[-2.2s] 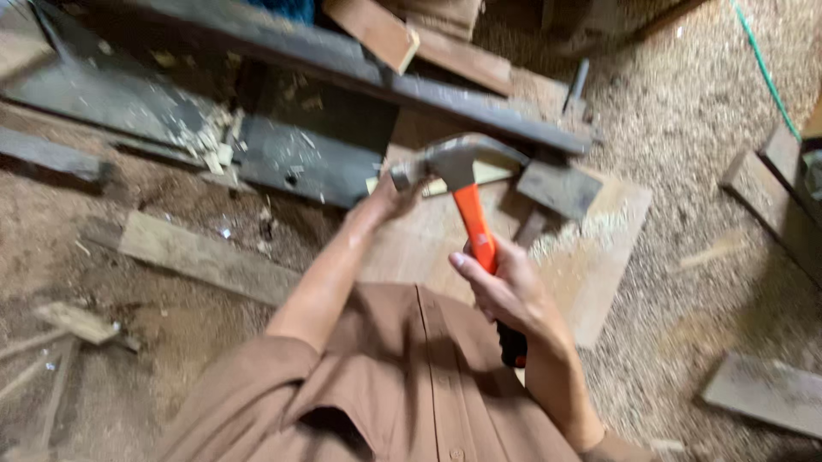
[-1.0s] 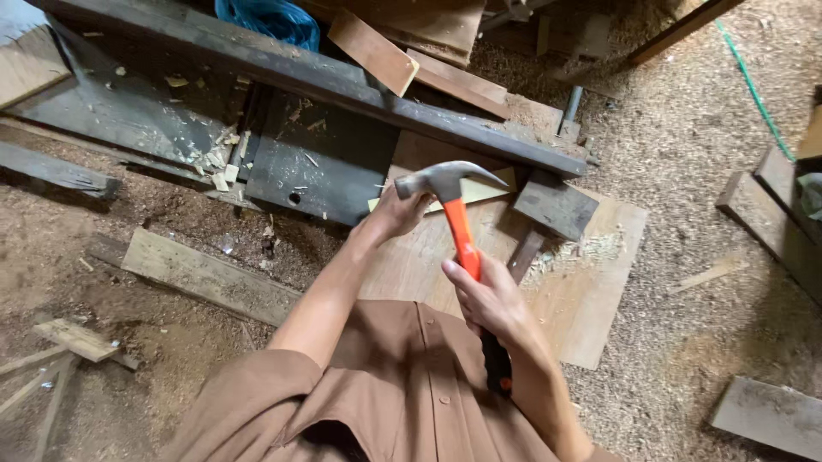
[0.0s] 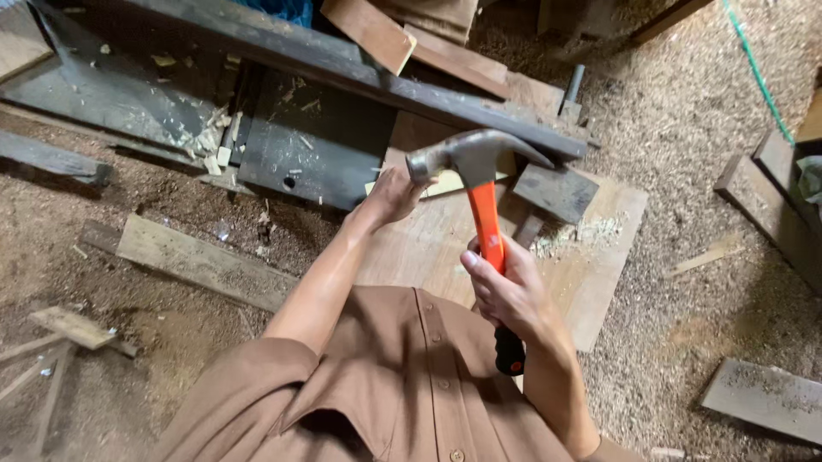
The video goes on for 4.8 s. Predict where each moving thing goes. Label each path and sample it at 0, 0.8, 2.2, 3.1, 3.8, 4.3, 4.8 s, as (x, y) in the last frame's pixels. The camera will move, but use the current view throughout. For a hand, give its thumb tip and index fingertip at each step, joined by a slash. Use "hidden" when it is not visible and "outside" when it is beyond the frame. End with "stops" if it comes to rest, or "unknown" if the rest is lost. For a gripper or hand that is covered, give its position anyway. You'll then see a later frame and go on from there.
claw hammer with orange and black handle: (487, 226) (481, 227) (471, 219) (463, 217) (472, 225) stops
right hand: (467, 257)/(473, 262) (463, 257)/(465, 262) (478, 222)/(467, 254) (467, 229)/(462, 259) (475, 235)/(463, 261) (474, 226)/(462, 258) (473, 228)/(462, 258)

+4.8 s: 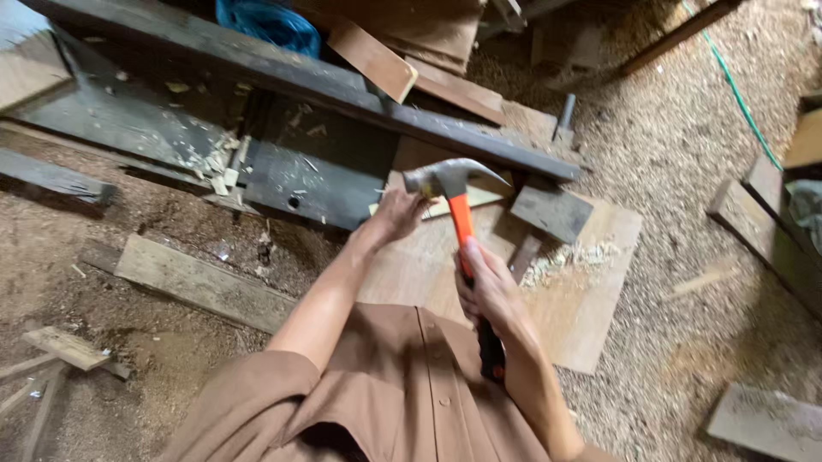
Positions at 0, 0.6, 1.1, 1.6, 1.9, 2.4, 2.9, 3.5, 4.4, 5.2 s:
left hand: (434, 199)/(431, 194) (431, 198)/(433, 186) (433, 193)/(434, 175) (433, 196)/(436, 187) (429, 194)/(434, 178) (434, 197)/(436, 180) (432, 198)/(435, 185) (431, 199)/(429, 188) stops
right hand: (469, 237)/(460, 266) (487, 254)/(466, 282) (489, 245)/(464, 267) (489, 236)/(461, 263) (513, 252)/(470, 279) (484, 245)/(464, 275) (466, 234)/(460, 269) (475, 246)/(464, 274) (477, 246)/(464, 279) (473, 237)/(462, 271)

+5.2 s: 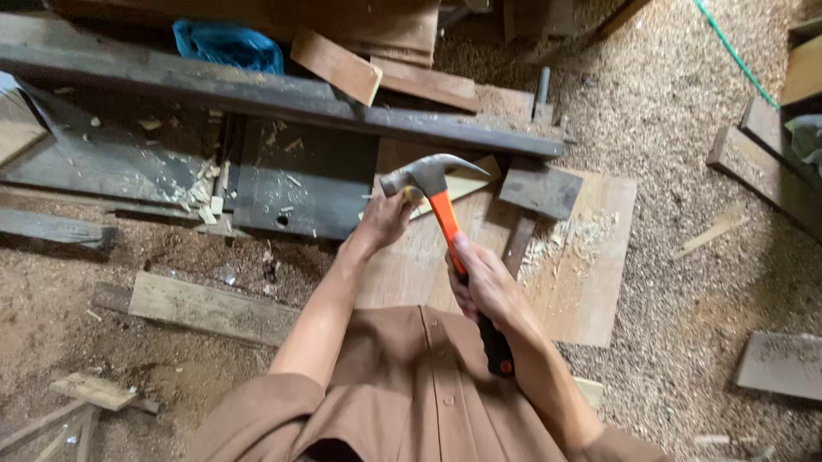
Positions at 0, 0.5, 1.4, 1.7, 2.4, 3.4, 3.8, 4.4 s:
claw hammer with orange and black handle: (452, 232) (454, 233) (465, 236) (448, 242) (455, 247) (456, 239) (463, 241) (457, 249)
yellow-handled chisel: (411, 195) (412, 192) (409, 197) (408, 204) (408, 205) (409, 204) (406, 207) (413, 215)
left hand: (416, 198)/(415, 189) (412, 200)/(412, 195) (417, 205)/(418, 195) (418, 209)/(416, 201) (427, 207)/(424, 212) (420, 210)/(419, 220) (421, 206)/(419, 213) (423, 211)/(423, 219)
right hand: (461, 231)/(456, 267) (465, 244)/(458, 278) (479, 242)/(468, 280) (454, 245)/(451, 281) (467, 258)/(461, 290) (465, 243)/(460, 280) (469, 250)/(464, 283) (463, 252)/(461, 282)

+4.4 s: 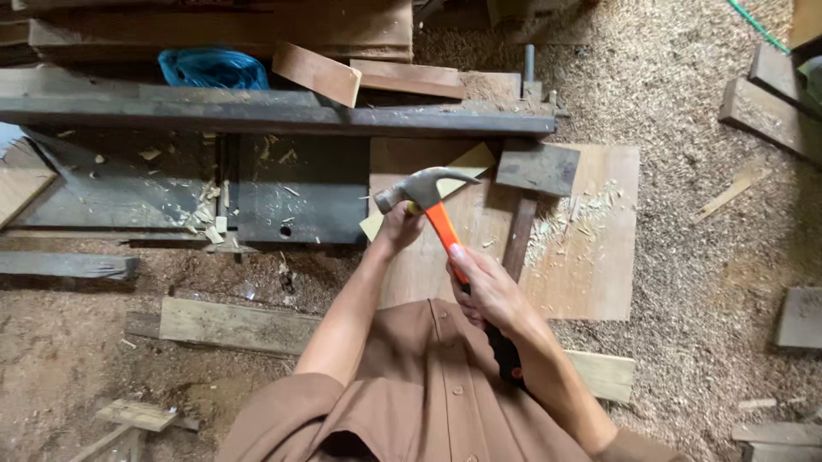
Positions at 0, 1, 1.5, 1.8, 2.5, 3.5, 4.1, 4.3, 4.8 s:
claw hammer with orange and black handle: (450, 241) (450, 229) (450, 230) (443, 235) (441, 233) (443, 217) (440, 232) (441, 231) (447, 231)
right hand: (455, 243)/(457, 273) (459, 242)/(458, 272) (454, 237)/(459, 271) (429, 271)/(453, 276) (435, 258)/(444, 263) (434, 254)/(446, 263) (429, 260)/(444, 271) (435, 266)/(449, 273) (438, 262)/(450, 267)

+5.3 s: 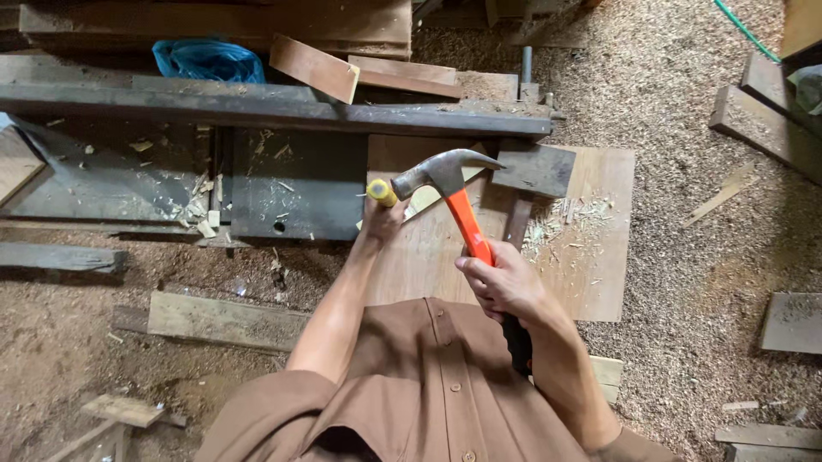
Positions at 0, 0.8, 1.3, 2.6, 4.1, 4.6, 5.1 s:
claw hammer with orange and black handle: (470, 231) (448, 236) (434, 232) (443, 229) (435, 236) (435, 242) (437, 234)
yellow-handled chisel: (383, 194) (405, 210) hidden (415, 206) (407, 208) (403, 212) (402, 204)
left hand: (412, 192)/(411, 193) (423, 207)/(419, 216) (421, 205)/(425, 204) (432, 205)/(429, 204) (424, 201)/(423, 205) (421, 207)/(427, 206) (427, 197)/(423, 200)
right hand: (458, 259)/(471, 271) (437, 267)/(445, 274) (424, 258)/(440, 271) (432, 253)/(445, 262) (429, 266)/(444, 276) stops

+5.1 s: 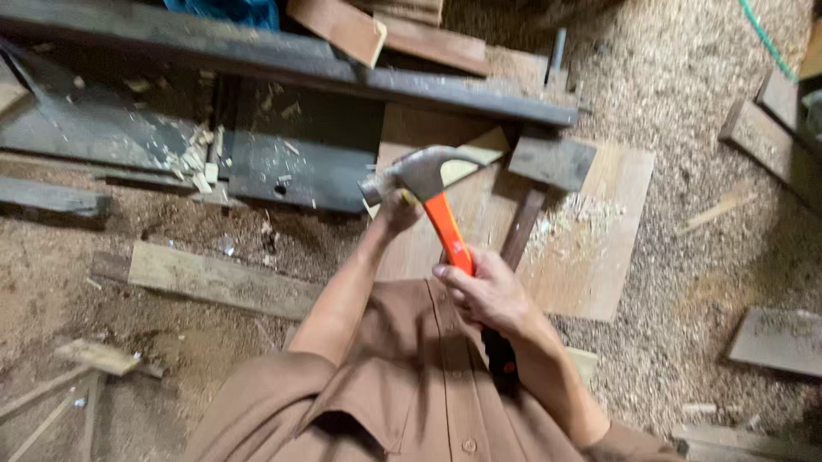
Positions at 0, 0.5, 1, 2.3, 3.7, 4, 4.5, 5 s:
claw hammer with orange and black handle: (450, 235) (446, 236) (442, 229) (433, 245) (434, 242) (434, 233) stops
left hand: (433, 192)/(429, 196) (433, 195)/(429, 199) (433, 190)/(429, 194) (419, 198)/(407, 209) (417, 186)/(402, 198) (421, 185)/(409, 196) stops
right hand: (435, 269)/(448, 277) (433, 268)/(441, 279) (434, 260)/(446, 270) (429, 269)/(438, 276) (437, 274)/(442, 277) (434, 260)/(438, 262) (434, 272)/(439, 277) (435, 261)/(443, 269)

